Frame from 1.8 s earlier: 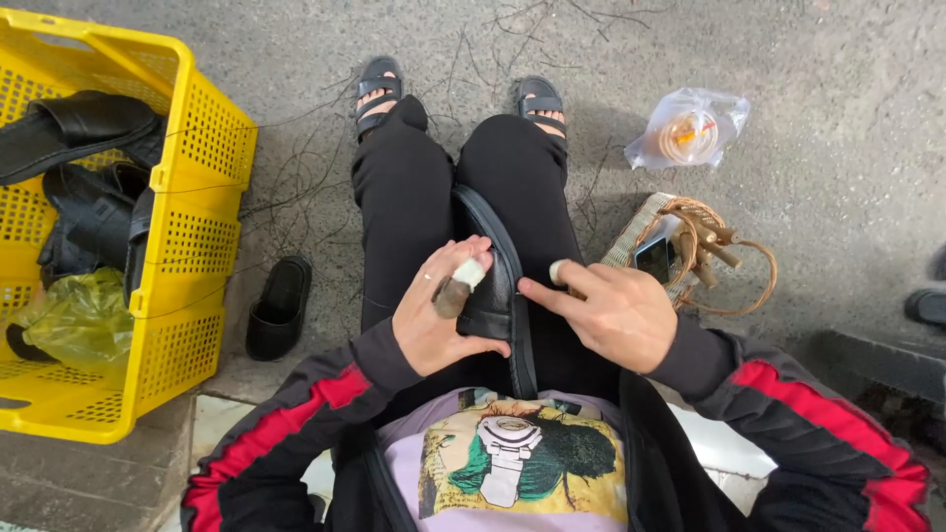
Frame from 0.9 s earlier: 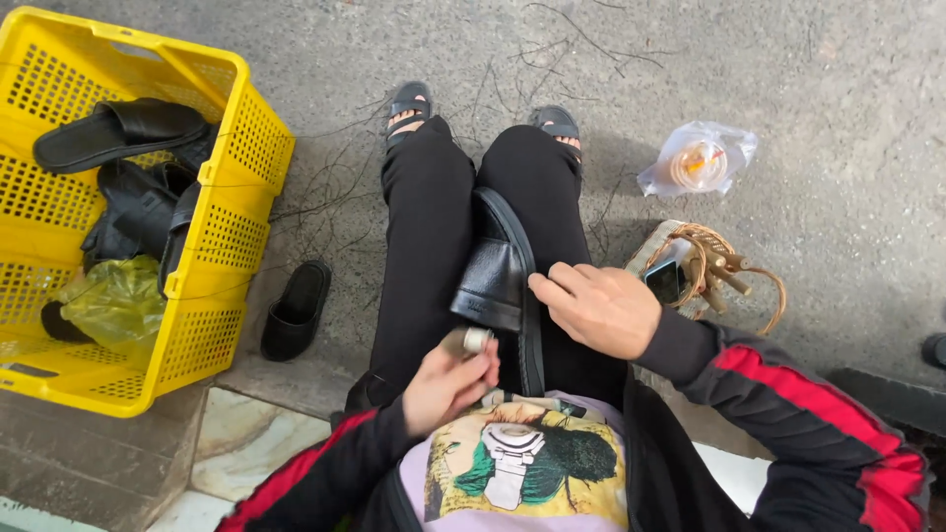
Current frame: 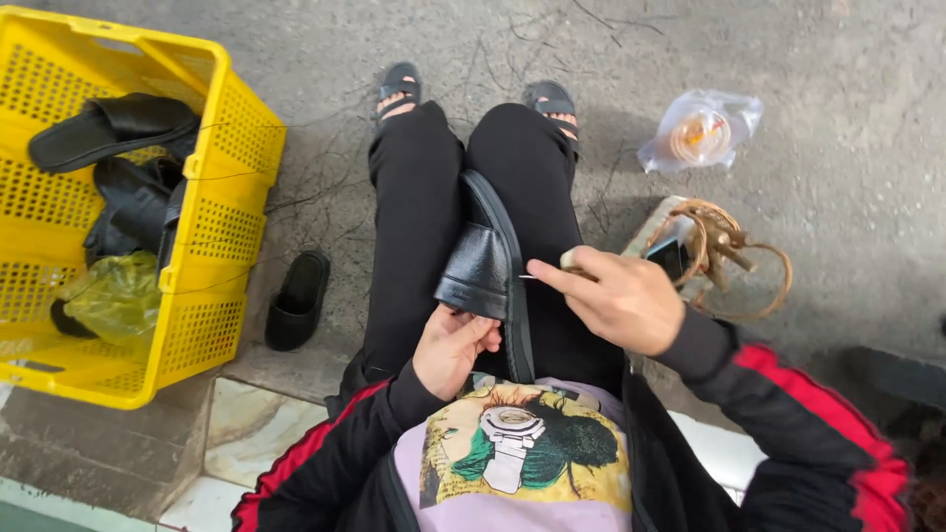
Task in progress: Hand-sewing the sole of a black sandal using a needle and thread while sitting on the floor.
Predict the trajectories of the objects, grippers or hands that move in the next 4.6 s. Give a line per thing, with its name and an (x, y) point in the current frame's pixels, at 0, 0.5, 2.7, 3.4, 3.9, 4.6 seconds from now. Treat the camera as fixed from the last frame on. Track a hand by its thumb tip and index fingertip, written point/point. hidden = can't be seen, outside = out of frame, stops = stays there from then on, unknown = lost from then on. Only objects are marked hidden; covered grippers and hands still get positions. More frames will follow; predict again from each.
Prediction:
wooden-handled sewing awl: (562, 275) (534, 281) hidden (552, 286) (562, 264) (533, 271)
black sewing thread: hidden hidden (550, 278) (418, 328) (515, 268) (527, 229)
left hand: (490, 318)/(482, 304) (485, 319)/(483, 311) (327, 317)/(314, 265) (330, 363)/(360, 380) (279, 317)/(284, 336) (503, 340)/(478, 227)
right hand: (573, 282)/(529, 265) (538, 286)/(509, 271) unknown

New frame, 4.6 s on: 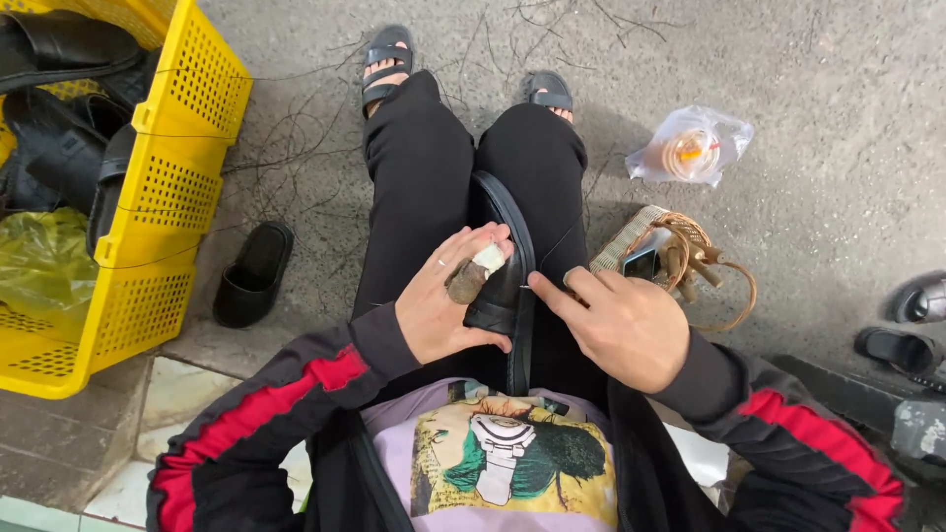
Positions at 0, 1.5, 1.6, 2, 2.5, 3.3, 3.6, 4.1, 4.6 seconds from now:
black slide sandal: (504, 284) (497, 285) (501, 285) (499, 284) (499, 284) (499, 284) (505, 295) (508, 294) (488, 272)
wooden-handled sewing awl: (562, 290) hidden hidden (557, 302) (565, 298) (579, 292) (585, 295) hidden hidden
black sewing thread: (559, 244) (570, 287) (569, 290) (571, 263) (567, 283) hidden hidden hidden hidden
left hand: (522, 356)/(511, 240) (499, 319)/(490, 320) (508, 341)/(503, 340) (476, 350)/(471, 338) (354, 301)/(325, 246) (356, 288)/(349, 222) (518, 364)/(524, 255) (503, 339)/(480, 282) (471, 353)/(484, 325)
right hand: (573, 300)/(533, 276) (715, 300)/(668, 244) (646, 356)/(599, 322) (561, 299)/(548, 284) unknown

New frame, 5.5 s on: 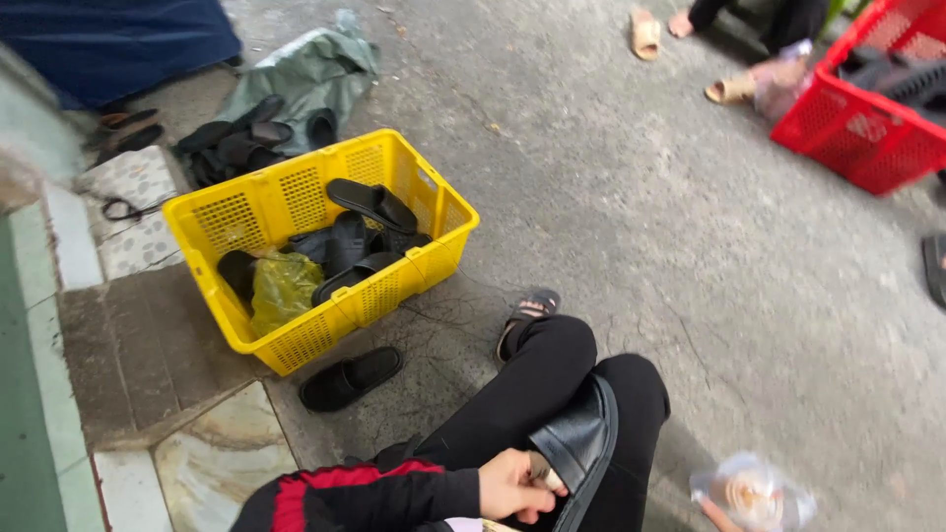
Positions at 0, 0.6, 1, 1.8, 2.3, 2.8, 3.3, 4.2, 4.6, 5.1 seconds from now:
black slide sandal: (576, 443) (578, 426) (578, 426) (578, 426) (586, 426) (581, 416) (567, 422) (594, 424) stops
wooden-handled sewing awl: hidden (659, 478) (646, 459) (626, 430) (619, 424) (612, 419) hidden hidden hidden (641, 427)
black sewing thread: hidden (622, 443) (630, 460) hidden hidden hidden hidden (636, 459) (648, 450) (642, 443)
left hand: (546, 502)/(556, 495) (497, 437)/(507, 427) (416, 352)/(423, 335) (507, 368)/(514, 362) (587, 478)/(613, 386) (517, 475)/(544, 457) (554, 455)/(549, 447) (510, 465)/(524, 464) (431, 392)/(424, 382) (542, 420)/(517, 408)
right hand: (651, 518)/(641, 496) (642, 489)/(641, 485) unknown

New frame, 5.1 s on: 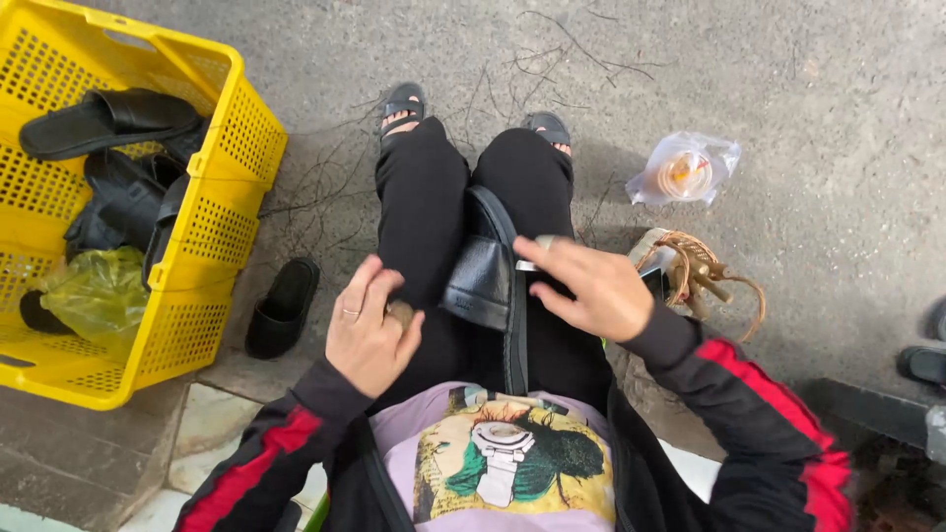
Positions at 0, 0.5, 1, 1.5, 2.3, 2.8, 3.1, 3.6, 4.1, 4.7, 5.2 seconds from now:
black slide sandal: (489, 285) (489, 285) (518, 276) (519, 283) (532, 278) (546, 264) (546, 264) (522, 274) (523, 274) (522, 284) (521, 301)
wooden-handled sewing awl: (535, 267) (553, 263) (524, 380) (474, 318) (664, 288) (589, 307) (591, 303) (599, 291) hidden hidden hidden
black sewing thread: (546, 272) (536, 275) (421, 241) stops
left hand: (434, 321)/(404, 320) (322, 283)/(316, 291) (519, 251)/(506, 214) (507, 278)/(532, 233) (464, 249)/(462, 230) unknown
right hand: (541, 285)/(523, 241) (548, 283)/(536, 231) (496, 402)/(495, 327) (458, 349)/(465, 302) (671, 306)/(669, 278) (610, 310)/(599, 300) (650, 295)/(630, 282) (590, 297)/(550, 280) (566, 305)/(542, 282) (570, 330)/(567, 305) (569, 333)/(570, 308)

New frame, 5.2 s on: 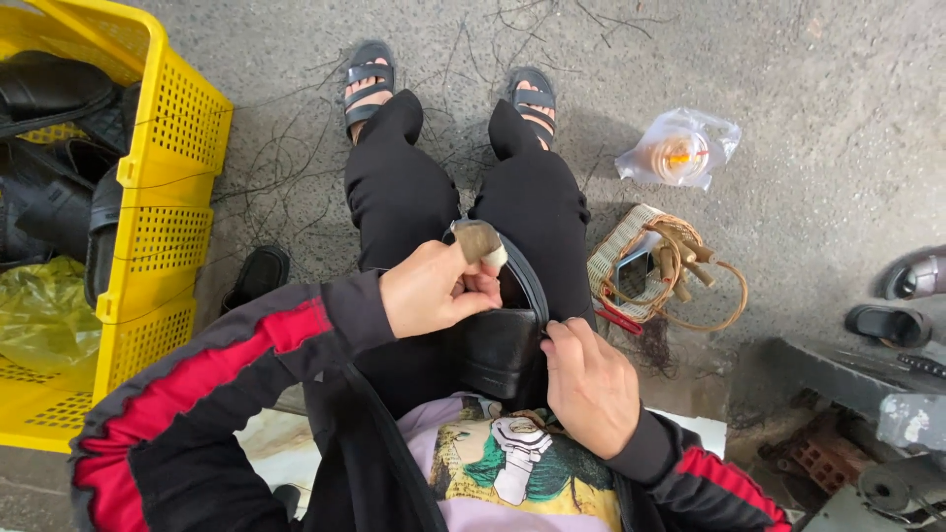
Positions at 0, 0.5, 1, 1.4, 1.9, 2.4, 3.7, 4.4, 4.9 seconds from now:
black slide sandal: (500, 328) (495, 323) (489, 312) (489, 312) (495, 293) (501, 319) (481, 302) stops
wooden-handled sewing awl: hidden (599, 335) (572, 329) (580, 318) hidden hidden hidden (547, 316) (553, 323)
black sewing thread: (385, 234) (385, 234) (385, 234) (385, 234) (385, 234) hidden hidden hidden (559, 288)
left hand: (484, 301)/(492, 274) (486, 300)/(477, 284) (440, 247)/(431, 237) (444, 366)/(477, 291) (508, 387)/(531, 298) (482, 325)/(509, 317) (431, 251)/(433, 259) (428, 274)/(429, 287) (234, 193)/(238, 198)
right hand: (551, 345)/(552, 323) (598, 336)/(542, 315) (585, 341)/(560, 312) (573, 329)/(537, 303) (535, 324)/(531, 300) (551, 340)/(551, 313) (538, 371)/(529, 368) (550, 309)/(538, 296) (905, 282)/(877, 274)

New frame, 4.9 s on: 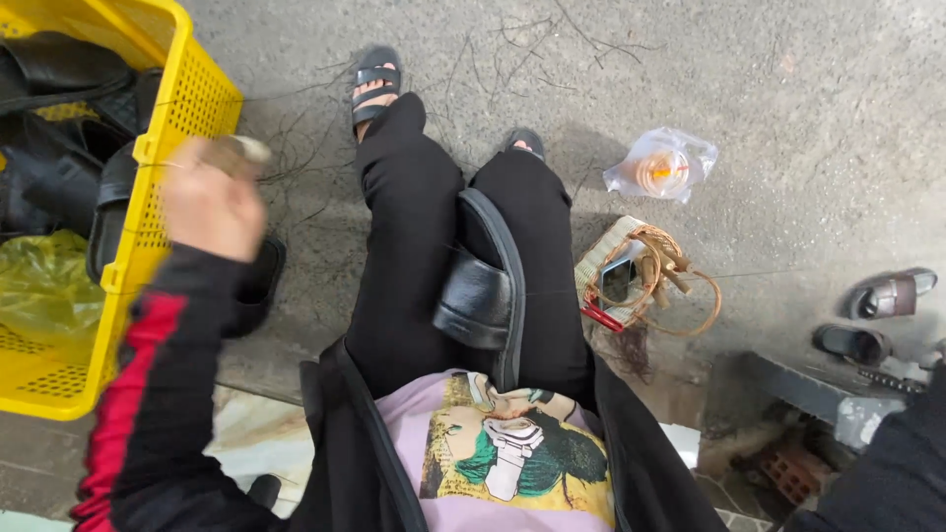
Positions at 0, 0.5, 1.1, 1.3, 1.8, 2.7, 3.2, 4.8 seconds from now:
black slide sandal: (485, 291) (485, 291) (485, 291) (495, 292) (509, 290) (502, 299) (499, 300) (489, 289)
wooden-handled sewing awl: (554, 319) (559, 326) (566, 303) (569, 304) (570, 299) (570, 291) hidden (573, 328)
black sewing thread: (559, 290) (497, 264) (423, 234) (398, 224) (398, 224) hidden hidden (539, 318)
left hand: (259, 173)/(262, 180) (496, 301)/(493, 319) (444, 308)/(460, 225) (504, 363)/(505, 251) (496, 342)/(502, 252) (507, 275)/(495, 260) (498, 281)/(494, 269) (436, 263)/(435, 265)
right hand: (876, 303)/(851, 294) (559, 302)/(537, 275) (565, 313)/(528, 286) (565, 307)/(528, 280) (544, 299)/(550, 274) (543, 297)/(540, 277) (531, 301)/(533, 277) (549, 315)/(538, 320)

